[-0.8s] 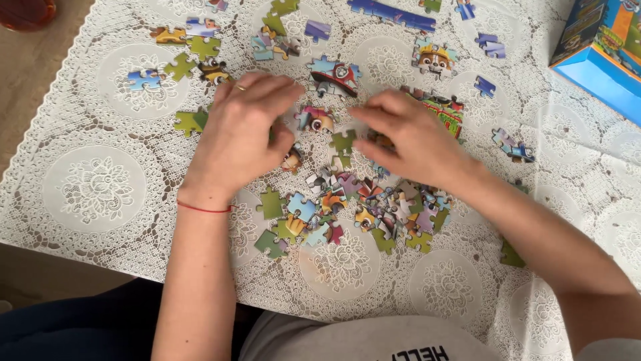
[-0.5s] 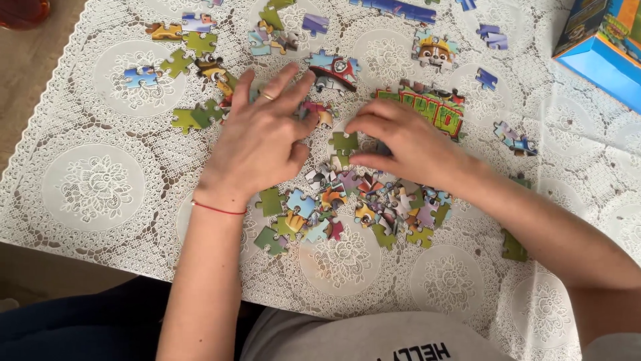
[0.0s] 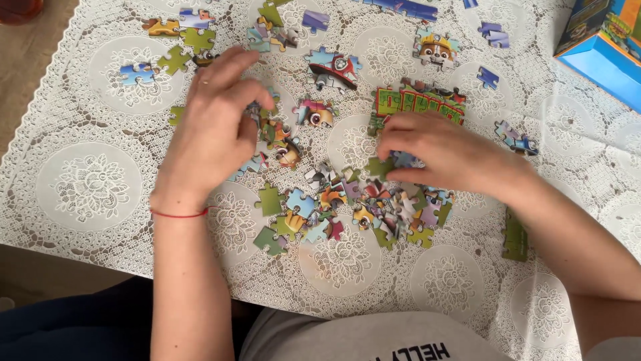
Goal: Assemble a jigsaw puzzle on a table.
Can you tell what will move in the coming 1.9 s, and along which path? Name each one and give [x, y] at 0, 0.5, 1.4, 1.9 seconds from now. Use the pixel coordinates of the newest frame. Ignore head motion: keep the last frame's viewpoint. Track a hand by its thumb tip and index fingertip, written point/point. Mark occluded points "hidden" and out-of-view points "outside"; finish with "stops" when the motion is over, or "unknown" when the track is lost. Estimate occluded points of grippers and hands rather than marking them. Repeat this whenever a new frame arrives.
left hand: [239, 117]/[262, 106] [289, 165]/[283, 146] [299, 124]/[295, 95] [273, 120]/[279, 106]
right hand: [389, 184]/[385, 161] [338, 191]/[339, 172] [386, 206]/[378, 178] [374, 231]/[370, 211]

